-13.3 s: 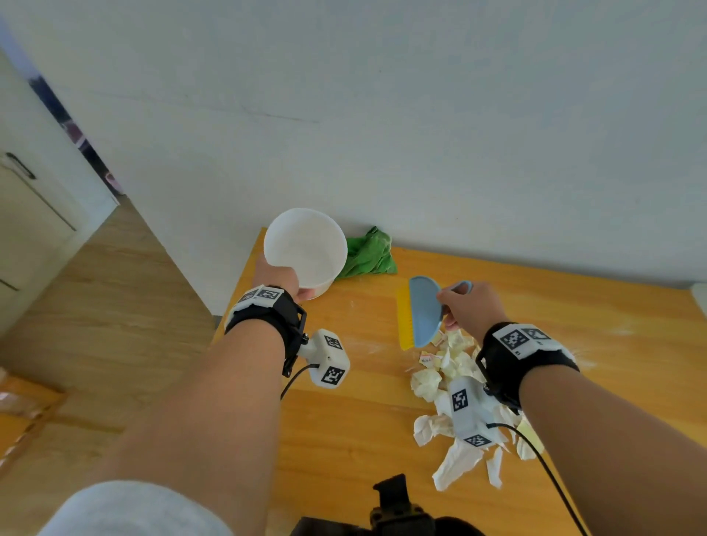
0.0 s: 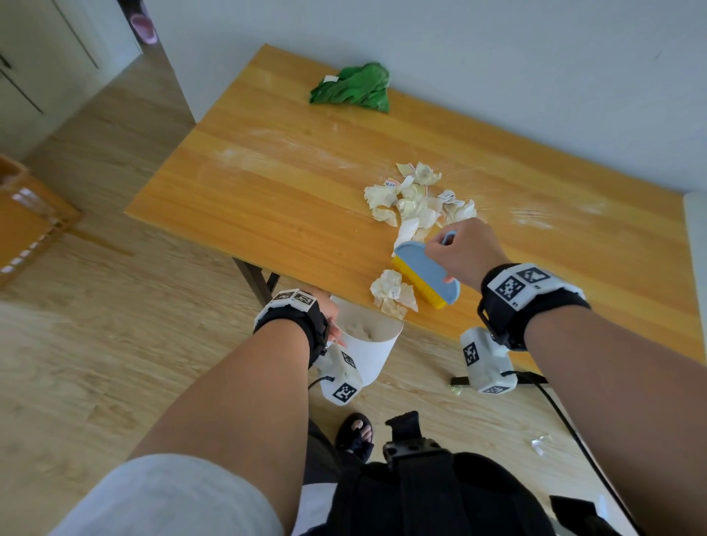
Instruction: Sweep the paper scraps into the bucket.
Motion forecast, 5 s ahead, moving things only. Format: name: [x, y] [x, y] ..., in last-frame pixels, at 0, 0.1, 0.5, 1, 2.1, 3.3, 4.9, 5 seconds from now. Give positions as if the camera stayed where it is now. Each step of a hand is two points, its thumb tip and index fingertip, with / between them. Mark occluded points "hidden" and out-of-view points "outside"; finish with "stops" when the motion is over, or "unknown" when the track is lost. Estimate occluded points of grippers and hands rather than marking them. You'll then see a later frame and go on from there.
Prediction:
white plastic bucket: hidden [366, 340] [364, 339] [350, 332] [355, 337] [352, 334] stops
blue hand brush with yellow bristles: [425, 273] [416, 275] [391, 276] [396, 223] [389, 273] [411, 219] [381, 249] [376, 258]
pile of paper scraps: [415, 210] [414, 211] [407, 194] [407, 194] [407, 194] [393, 188] [402, 201] [402, 202]
right hand: [436, 245]/[437, 264] [424, 246]/[424, 258] [404, 246]/[405, 261] [413, 208]/[401, 216] [391, 248]/[397, 265] [427, 194]/[439, 220] [385, 226]/[390, 235] [381, 230]/[389, 241]

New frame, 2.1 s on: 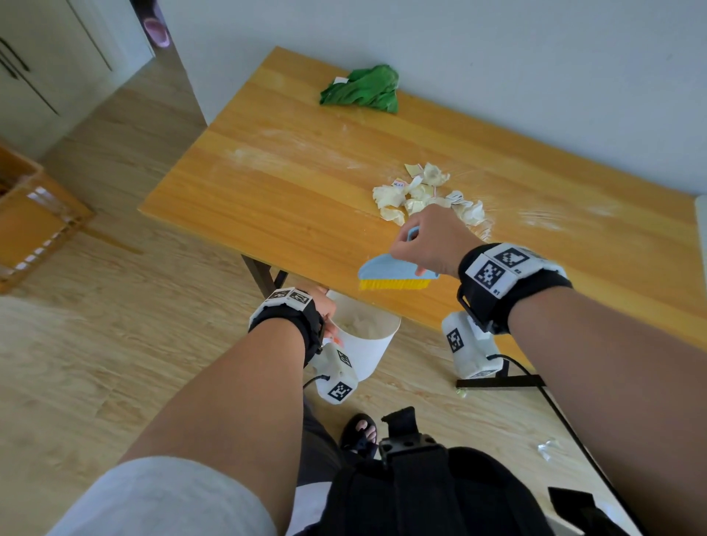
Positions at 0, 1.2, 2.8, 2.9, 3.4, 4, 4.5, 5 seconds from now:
blue hand brush with yellow bristles: [398, 271] [420, 218] [390, 247] [385, 257] [383, 269] [432, 230] [405, 267] [385, 242]
pile of paper scraps: [423, 197] [403, 186] [411, 200] [411, 201] [428, 189] [426, 198] [417, 199] [415, 197]
right hand: [399, 246]/[406, 263] [436, 193]/[448, 219] [393, 224]/[399, 234] [390, 229]/[398, 239] [389, 240]/[392, 254] [451, 230]/[447, 245] [408, 242]/[413, 255] [398, 231]/[394, 243]

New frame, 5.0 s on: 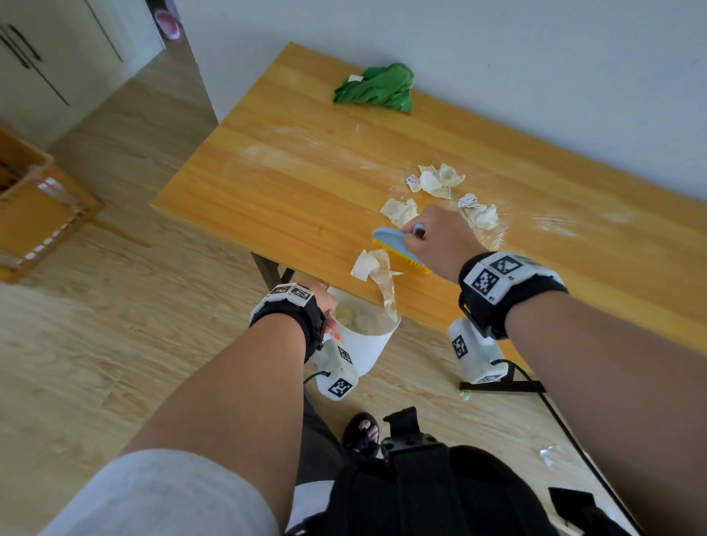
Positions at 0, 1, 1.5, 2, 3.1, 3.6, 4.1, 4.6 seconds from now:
white plastic bucket: [362, 330] [367, 336] [366, 335] [367, 334] [374, 339] stops
blue hand brush with yellow bristles: [399, 245] [407, 216] [423, 196] [413, 202] [458, 199] [486, 217] [464, 199] [445, 247]
pile of paper scraps: [431, 201] [435, 178] [421, 190] [430, 178] [430, 178] [444, 190] [438, 195] [432, 260]
left hand: [331, 304]/[329, 297] [332, 312]/[333, 307] [334, 308]/[333, 303] [334, 306]/[333, 308] [342, 310]/[341, 304] [342, 310]/[340, 314] stops
right hand: [412, 235]/[407, 247] [424, 199]/[415, 208] [444, 194]/[434, 191] [432, 197]/[422, 200] [479, 199]/[465, 202] [502, 219]/[496, 228] [482, 196]/[472, 202] [453, 230]/[462, 245]

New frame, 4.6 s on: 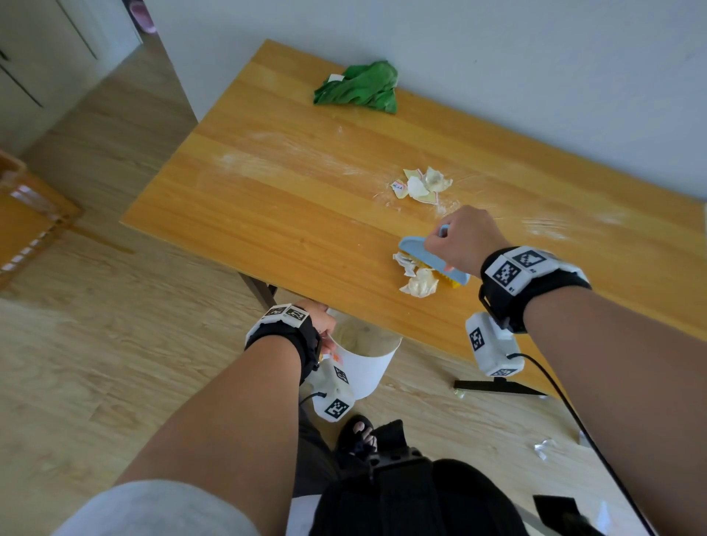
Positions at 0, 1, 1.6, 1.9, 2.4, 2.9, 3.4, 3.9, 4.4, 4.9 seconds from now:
white plastic bucket: [363, 355] [369, 357] [359, 353] [348, 343] [346, 344] [347, 344] [351, 345] [356, 351] stops
blue hand brush with yellow bristles: [432, 260] [408, 282] [395, 267] [433, 175] [406, 190] [431, 195] [393, 240] [438, 257] [384, 287] [391, 276]
pile of paper scraps: [419, 273] [392, 306] [422, 188] [413, 184] [407, 186] [412, 214] [399, 255] [404, 284] [372, 321] [415, 184]
left hand: [330, 328]/[330, 328] [332, 339]/[327, 309] [324, 331]/[317, 305] [310, 327]/[314, 325] [313, 323]/[300, 319] [314, 319]/[315, 324] [315, 328]/[309, 306] [318, 331]/[318, 303] [314, 332]/[319, 307] [318, 335]/[324, 309]
right hand: [440, 242]/[449, 257] [410, 255]/[417, 263] [407, 237]/[412, 250] [450, 176]/[443, 179] [422, 185]/[416, 188] [448, 190]/[440, 201] [407, 222]/[401, 233] [446, 236]/[449, 250] [388, 257]/[396, 278] [399, 246]/[406, 270]

